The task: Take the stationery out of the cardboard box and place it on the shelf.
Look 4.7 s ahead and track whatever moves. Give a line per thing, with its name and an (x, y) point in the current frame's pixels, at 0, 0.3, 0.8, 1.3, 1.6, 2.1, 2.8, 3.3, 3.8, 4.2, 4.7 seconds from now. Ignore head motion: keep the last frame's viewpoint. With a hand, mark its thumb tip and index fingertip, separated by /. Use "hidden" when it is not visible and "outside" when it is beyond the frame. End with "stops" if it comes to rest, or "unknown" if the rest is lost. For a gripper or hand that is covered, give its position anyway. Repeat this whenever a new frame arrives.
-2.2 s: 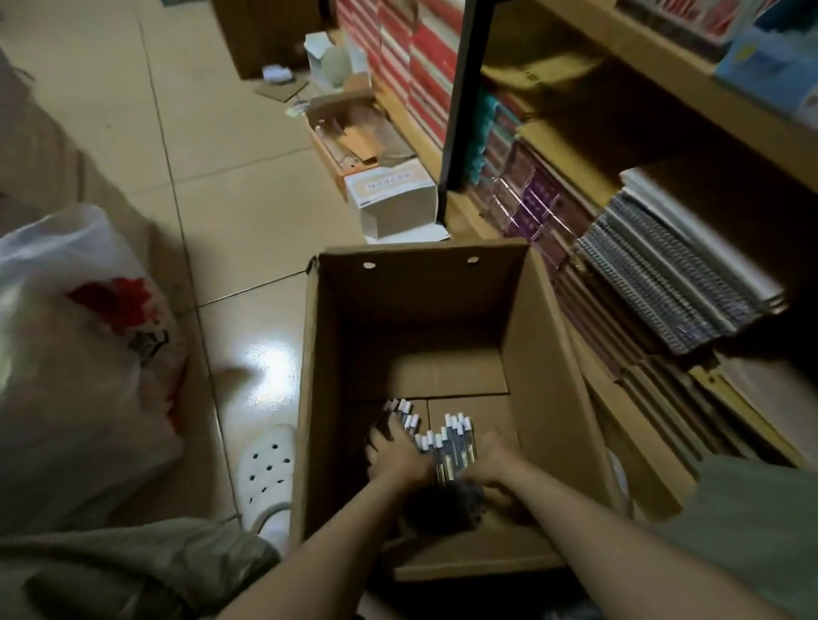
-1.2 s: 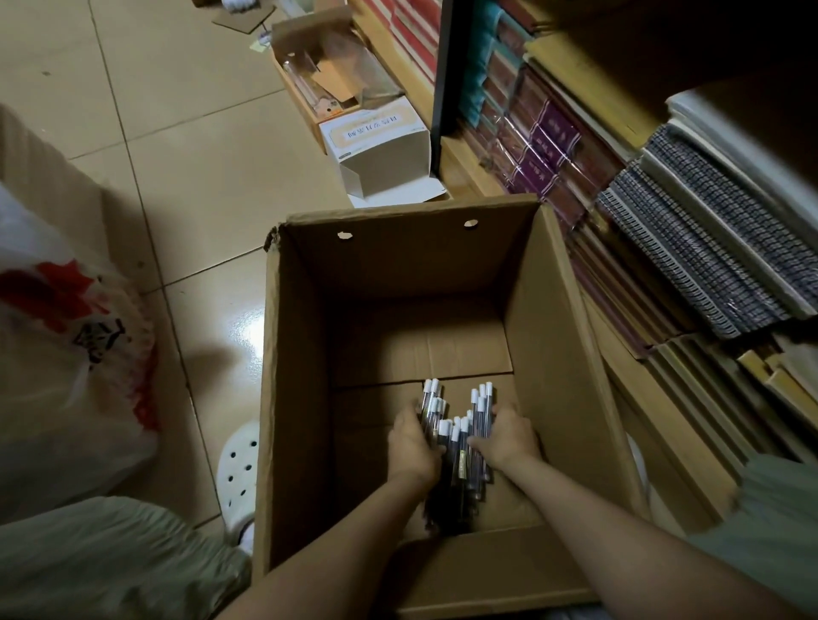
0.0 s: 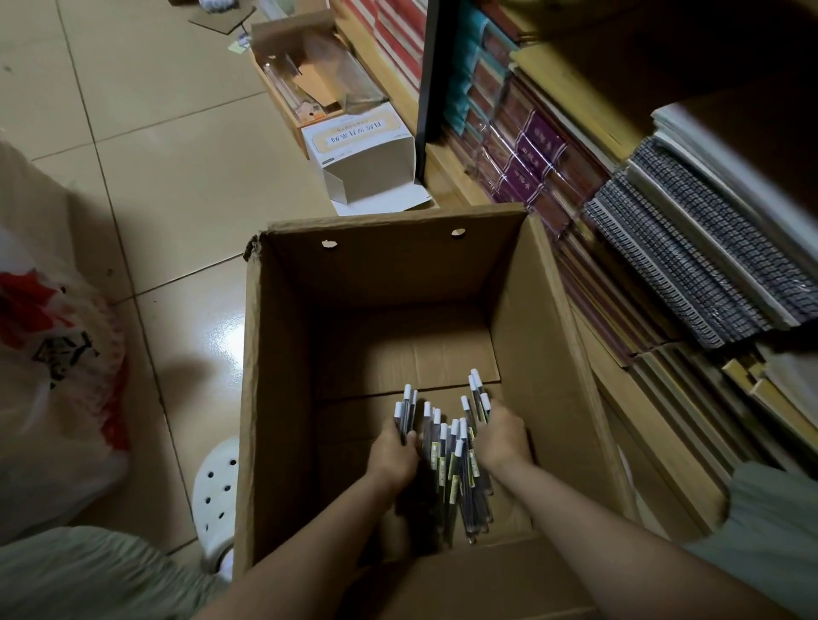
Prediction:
bunch of white-capped clear lead tubes: (441, 428) (454, 395) outside hidden hidden outside outside outside outside outside outside
left hand: (411, 429)/(410, 421) (437, 368)/(440, 385) unknown
right hand: (483, 425)/(479, 416) (475, 381)/(469, 366) outside unknown

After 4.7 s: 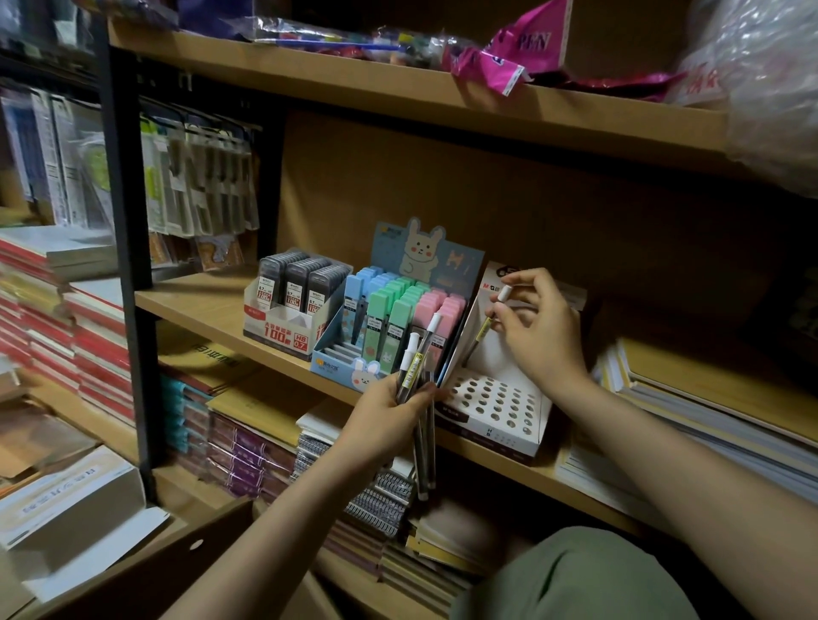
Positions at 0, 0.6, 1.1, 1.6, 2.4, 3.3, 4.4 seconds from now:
bunch of white-capped clear lead tubes: (418, 403) (418, 405) (417, 402) (416, 398) (416, 399) (414, 401) (399, 390)
white-capped clear lead tube: (484, 329) (490, 338) (469, 340) (476, 332) (476, 332) hidden hidden
white-capped clear lead tube: hidden hidden hidden (443, 414) (488, 320) (473, 336) (476, 336)
right hand: (495, 305)/(502, 281) (506, 319)/(514, 303) (478, 307)/(480, 297) (436, 358)/(437, 338) (500, 294)/(498, 267) (475, 315)/(486, 300) (500, 289)/(503, 273)

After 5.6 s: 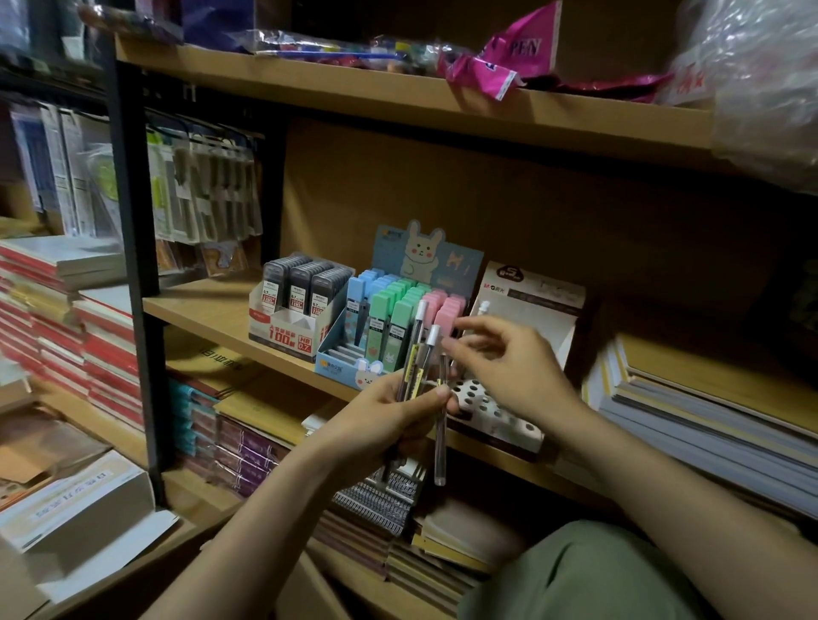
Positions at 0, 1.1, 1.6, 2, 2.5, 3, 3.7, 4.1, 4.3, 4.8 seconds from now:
bunch of white-capped clear lead tubes: (409, 389) (403, 398) (407, 396) (412, 397) (394, 393) (405, 389) (411, 382) (404, 381) (413, 387) (385, 373)
white-capped clear lead tube: (442, 415) (488, 334) (471, 347) (470, 349) (470, 349) hidden hidden hidden hidden hidden
white-capped clear lead tube: hidden hidden hidden (428, 374) (483, 339) (471, 344) (470, 348) hidden hidden hidden
white-capped clear lead tube: hidden hidden hidden hidden hidden hidden (429, 349) (447, 348) (460, 358) (475, 335)
left hand: (449, 389)/(458, 396) (424, 383)/(437, 395) (428, 375)/(445, 394) (436, 386)/(455, 380) (415, 379)/(432, 395) (428, 389)/(439, 384) (429, 380)/(437, 387) (430, 378)/(448, 375) (439, 387)/(453, 375) (404, 363)/(415, 376)
right hand: (445, 342)/(449, 326) (496, 310)/(500, 287) (467, 326)/(478, 312) (466, 324)/(473, 309) (484, 311)/(495, 285) (475, 320)/(480, 292) (462, 328)/(472, 291) (453, 331)/(450, 300) (462, 333)/(462, 301) (481, 307)/(493, 284)

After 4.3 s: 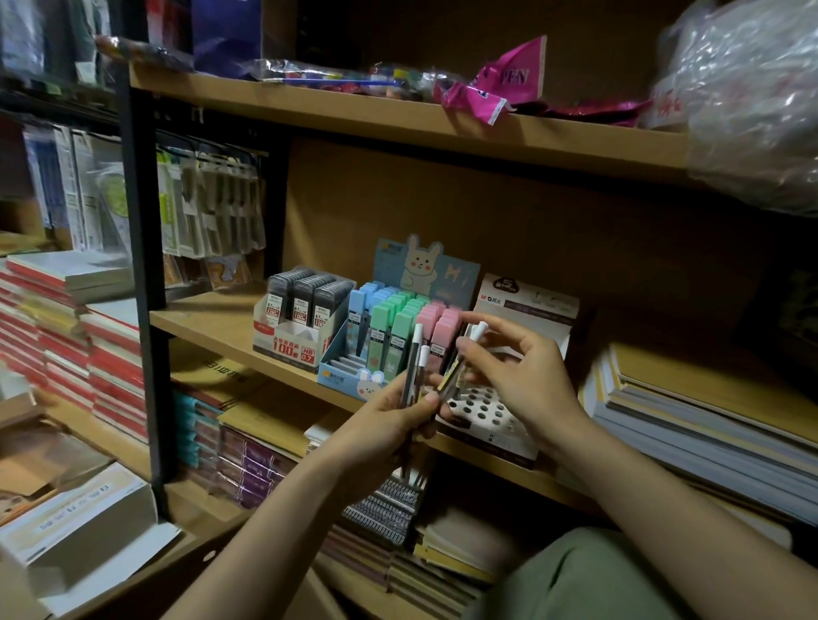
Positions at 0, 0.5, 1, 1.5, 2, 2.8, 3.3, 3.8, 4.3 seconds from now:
bunch of white-capped clear lead tubes: (413, 396) (386, 382) (413, 393) (404, 394) (439, 385) hidden hidden hidden hidden
white-capped clear lead tube: (458, 367) (473, 346) (479, 356) (463, 368) stops
white-capped clear lead tube: hidden hidden hidden (409, 398) (449, 382) (513, 325) (500, 341) (490, 344) (488, 347)
white-capped clear lead tube: hidden hidden hidden (398, 383) (437, 374) (436, 374) (455, 391) (456, 394) (471, 386)
left hand: (438, 395)/(452, 384) (404, 372)/(415, 386) (420, 392)/(434, 398) (416, 387)/(435, 377) (449, 390)/(466, 397) (442, 388)/(457, 384) (456, 407)/(471, 412) (458, 411)/(471, 410) (472, 407)/(485, 403)
right hand: (460, 343)/(460, 312) (478, 318)/(489, 296) (488, 326)/(500, 310) (462, 354)/(471, 331) (448, 362)/(458, 327) (513, 300)/(519, 282) (505, 315)/(511, 300) (487, 326)/(496, 317) (482, 354)/(487, 330)

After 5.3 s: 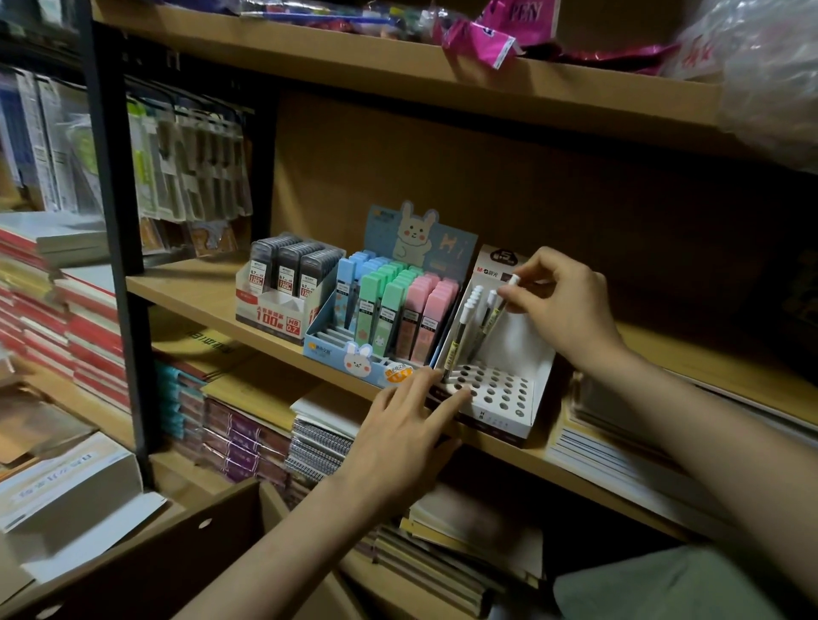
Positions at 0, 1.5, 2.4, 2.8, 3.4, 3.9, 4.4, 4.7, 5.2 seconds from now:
bunch of white-capped clear lead tubes: hidden outside outside outside outside (303, 515) (399, 443) (410, 408) (410, 400)
white-capped clear lead tube: hidden hidden outside outside outside (344, 474) (456, 406) (499, 363) (491, 320)
left hand: (459, 438)/(468, 379) outside outside outside outside (331, 475)/(330, 489) (414, 394)/(428, 410) (421, 359)/(451, 376) (425, 359)/(445, 372)
right hand: (501, 287)/(513, 278) (308, 602)/(309, 602) outside outside outside (326, 509)/(307, 495) (419, 451)/(413, 407) (467, 392)/(510, 272) (481, 337)/(510, 259)

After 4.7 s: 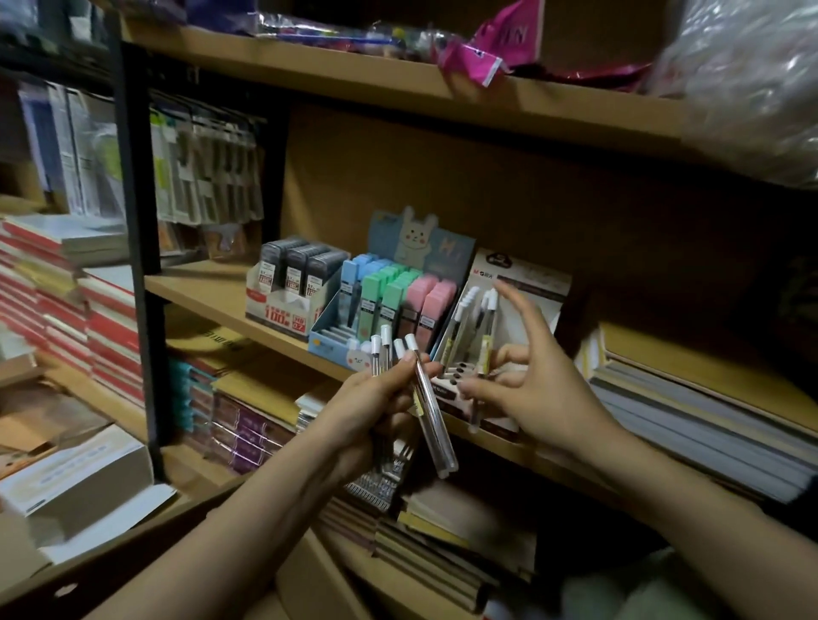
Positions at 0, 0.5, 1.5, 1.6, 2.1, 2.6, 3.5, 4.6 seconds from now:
white-capped clear lead tube: (484, 355) (484, 319) (471, 320) (471, 320) (471, 320) hidden hidden hidden
white-capped clear lead tube: hidden hidden (435, 402) (438, 403) (491, 335) (480, 327) (469, 337) (472, 329)
white-capped clear lead tube: hidden hidden (422, 403) (426, 406) (418, 407) (411, 412) (416, 406) (485, 330)
left hand: (416, 354)/(444, 370) (420, 354)/(439, 367) (429, 352)/(446, 369) (440, 356)/(443, 374) (421, 355)/(435, 358) (412, 374)/(423, 372) (434, 376)/(429, 374) (422, 382)/(426, 362)
right hand: (458, 384)/(498, 273) (475, 336)/(503, 262) (459, 339)/(463, 314) (438, 356)/(437, 331) (507, 293)/(494, 278) (500, 292)/(486, 281) (483, 300)/(481, 290) (496, 287)/(510, 288)

